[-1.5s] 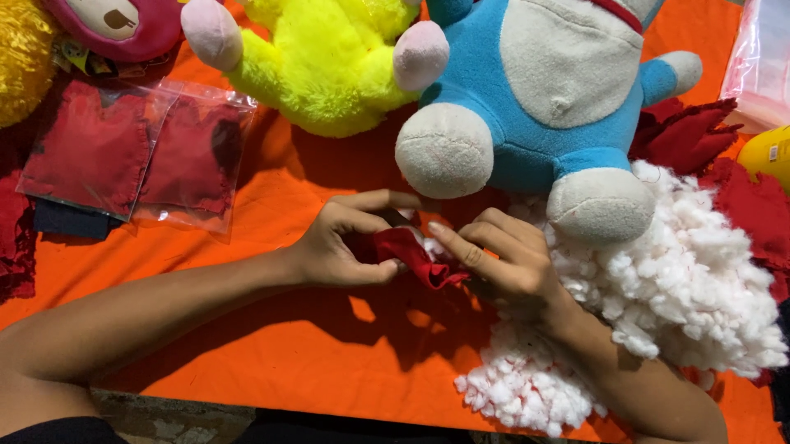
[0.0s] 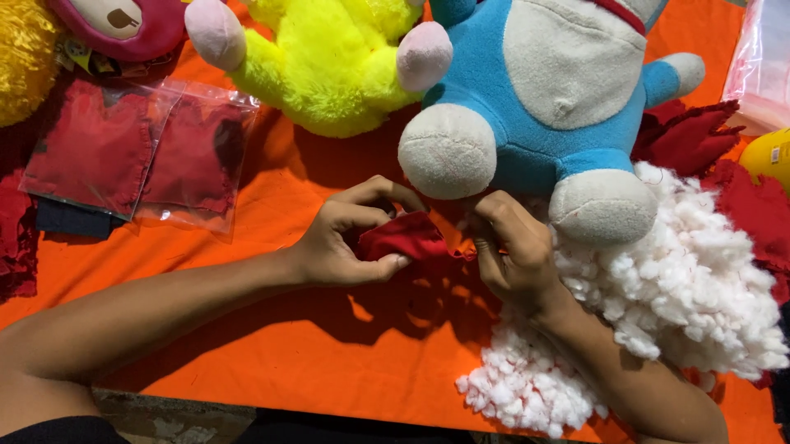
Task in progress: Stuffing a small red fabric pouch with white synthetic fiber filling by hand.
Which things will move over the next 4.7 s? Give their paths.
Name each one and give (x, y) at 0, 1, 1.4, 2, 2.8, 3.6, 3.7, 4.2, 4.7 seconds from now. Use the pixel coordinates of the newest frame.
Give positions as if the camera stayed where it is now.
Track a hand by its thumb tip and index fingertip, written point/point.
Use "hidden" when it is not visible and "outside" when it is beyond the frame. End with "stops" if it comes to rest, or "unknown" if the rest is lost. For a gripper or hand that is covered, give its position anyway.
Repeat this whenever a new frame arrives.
small red fabric pouch: (411, 239) (415, 247) (409, 250) (453, 241) (417, 242) (416, 230) (415, 231) (414, 223) (411, 217)
left hand: (409, 256)/(401, 250) (400, 238)/(412, 233) (408, 242)/(419, 240) (391, 238)/(397, 222) (417, 282)/(395, 278) (408, 260)/(399, 267) (408, 256)/(387, 262) (415, 260)/(383, 260) (418, 254)/(389, 259)
right hand: (475, 209)/(460, 220) (471, 258)/(491, 280) (449, 255)/(437, 243) (496, 248)/(493, 244) (433, 267)/(436, 268) (436, 262)/(440, 256) (447, 278)/(442, 259) (432, 278)/(416, 287) (437, 261)/(425, 262)

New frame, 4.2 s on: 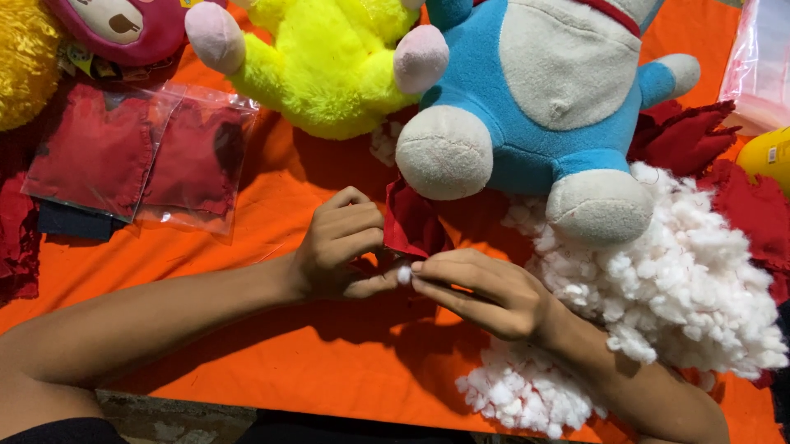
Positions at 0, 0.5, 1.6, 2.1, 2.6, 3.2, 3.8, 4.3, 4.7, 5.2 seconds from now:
small red fabric pouch: (411, 223) (408, 217) (405, 219) (415, 222) (417, 220) (424, 230) (421, 238) (434, 268) (416, 251) (411, 279)
small white fiber tuft: (404, 274) (409, 267) hidden hidden (425, 257) hidden hidden (420, 300) (395, 239) (409, 257)
left hand: (412, 260)/(380, 260) (415, 253)/(386, 259) (413, 262)/(399, 260) (415, 261)/(393, 260) (412, 247)/(398, 250) (416, 262)/(413, 259) (412, 270)/(418, 283) (397, 308)/(441, 256) (405, 265)/(423, 237) (400, 293)/(433, 260)
right hand: (428, 276)/(413, 286) (434, 260)/(422, 261) (435, 246)/(423, 251) (431, 264)/(417, 260) (440, 254)/(421, 222) (426, 256)/(434, 224) (453, 250)/(425, 239) (430, 266)/(448, 269) (451, 304)/(446, 257) (434, 296)/(417, 282)

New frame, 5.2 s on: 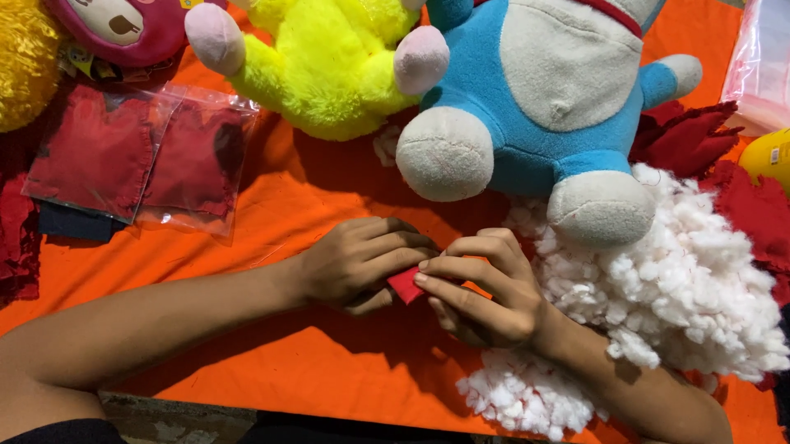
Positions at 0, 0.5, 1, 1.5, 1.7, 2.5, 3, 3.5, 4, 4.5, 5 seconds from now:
small red fabric pouch: (411, 280) (414, 263) (411, 263) (408, 266) (408, 268) (395, 269) (398, 270) (410, 278) (404, 277) (408, 293) (408, 297)
small white fiber tuft: (410, 257) (427, 279) (435, 266) (430, 263) hidden hidden hidden hidden hidden hidden hidden
left hand: (400, 294)/(433, 260) (399, 279)/(427, 250) (400, 271)/(430, 245) (407, 275)/(429, 253) (404, 276)/(426, 253) (406, 273)/(417, 262) (397, 276)/(429, 250) (403, 282)/(436, 261) (399, 277)/(434, 256) (410, 278)/(439, 280) (407, 277)/(445, 286)
right hand: (434, 297)/(417, 282) (439, 295)/(426, 296) (446, 294)/(440, 292) (429, 269)/(425, 273) (424, 281)/(418, 276) (440, 277)/(398, 246) (430, 282)/(425, 256) (427, 269)/(444, 280) (438, 288)/(425, 283) (419, 285)/(450, 294) (422, 282)/(443, 296)

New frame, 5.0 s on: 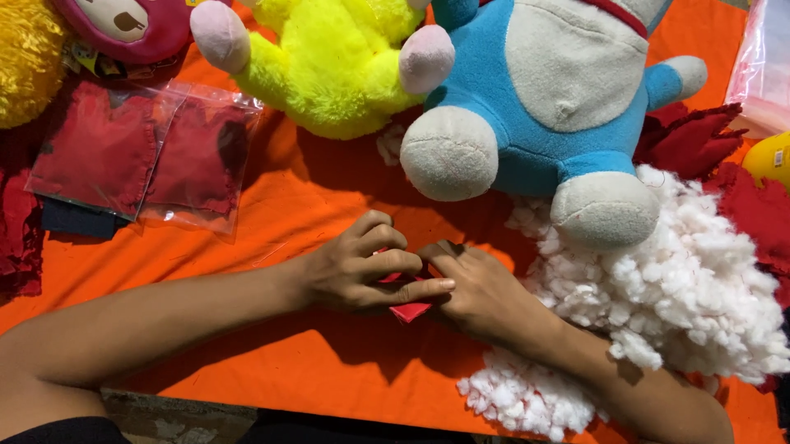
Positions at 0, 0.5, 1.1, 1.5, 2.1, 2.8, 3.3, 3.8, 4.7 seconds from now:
small red fabric pouch: (410, 296) (408, 286) (406, 287) (407, 287) (408, 288) (416, 241) (429, 261) (413, 257) (421, 250)
small white fiber tuft: hidden hidden hidden hidden hidden hidden hidden (456, 286) (480, 293)
left hand: (409, 276)/(447, 285) (395, 288)/(442, 272) (395, 291)/(441, 272) (406, 283)/(443, 271) (406, 280)/(444, 275) (382, 252)/(426, 223) (395, 305)/(459, 289) (365, 265)/(406, 221) (381, 254)/(431, 222)
right hand: (423, 281)/(444, 295) (432, 273)/(445, 295) (431, 271)/(445, 291) (439, 275)/(448, 294) (443, 271)/(456, 295) (400, 324)/(399, 302) (430, 291)/(424, 305) (451, 309)/(458, 295) (493, 278)/(484, 260)

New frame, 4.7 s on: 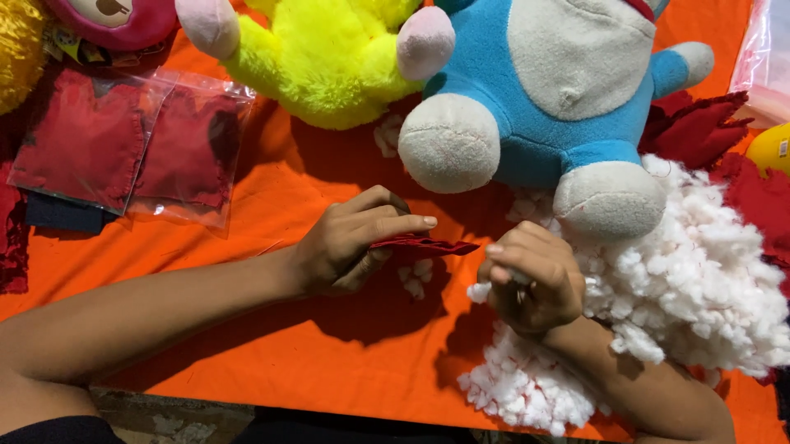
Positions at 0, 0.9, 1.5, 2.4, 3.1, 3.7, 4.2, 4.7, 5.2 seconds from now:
small red fabric pouch: (423, 245) (405, 248) (405, 286) (402, 289) (402, 270) (398, 281) (398, 282) (401, 278) (409, 280)
small white fiber tuft: (484, 289) (438, 247) (435, 267) hidden hidden hidden hidden hidden hidden
left hand: (382, 249)/(434, 216) (418, 257)/(438, 226) (398, 264)/(426, 261) (413, 260)/(420, 266) (409, 269)/(432, 252) (416, 291)/(440, 274) (412, 297)/(435, 283) (399, 286)/(437, 270) (409, 292)/(442, 276)
right hand: (497, 273)/(488, 255) (445, 252)/(435, 250) (440, 264)/(437, 263) (431, 291)/(422, 274) (424, 251)/(421, 271) (428, 282)/(437, 284) (431, 281)/(445, 290) (440, 262)/(449, 288) (436, 270)/(456, 289)

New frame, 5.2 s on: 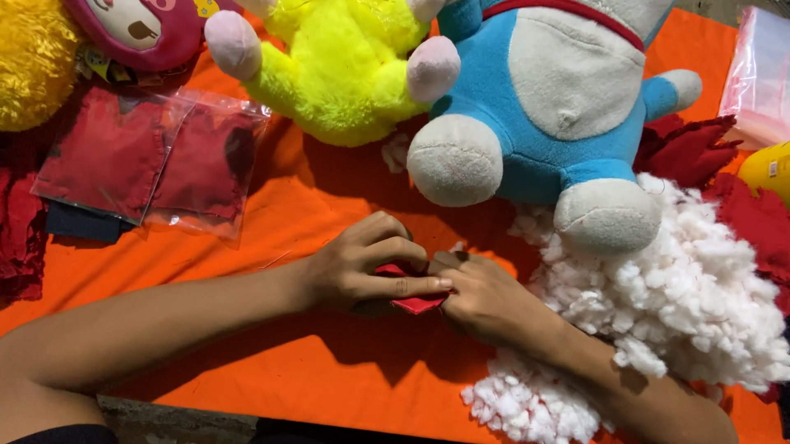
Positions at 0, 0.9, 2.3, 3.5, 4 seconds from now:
small red fabric pouch: (413, 290) (419, 246) (410, 242) (412, 261) (411, 269)
left hand: (414, 299)/(446, 285) (402, 253)/(418, 223) (426, 251)/(407, 218) (424, 267)/(419, 228) (412, 260)/(424, 265)
right hand: (440, 282)/(459, 301) (449, 276)/(461, 254) (471, 268)/(496, 275) (448, 258)/(454, 250) (428, 279)/(421, 274)

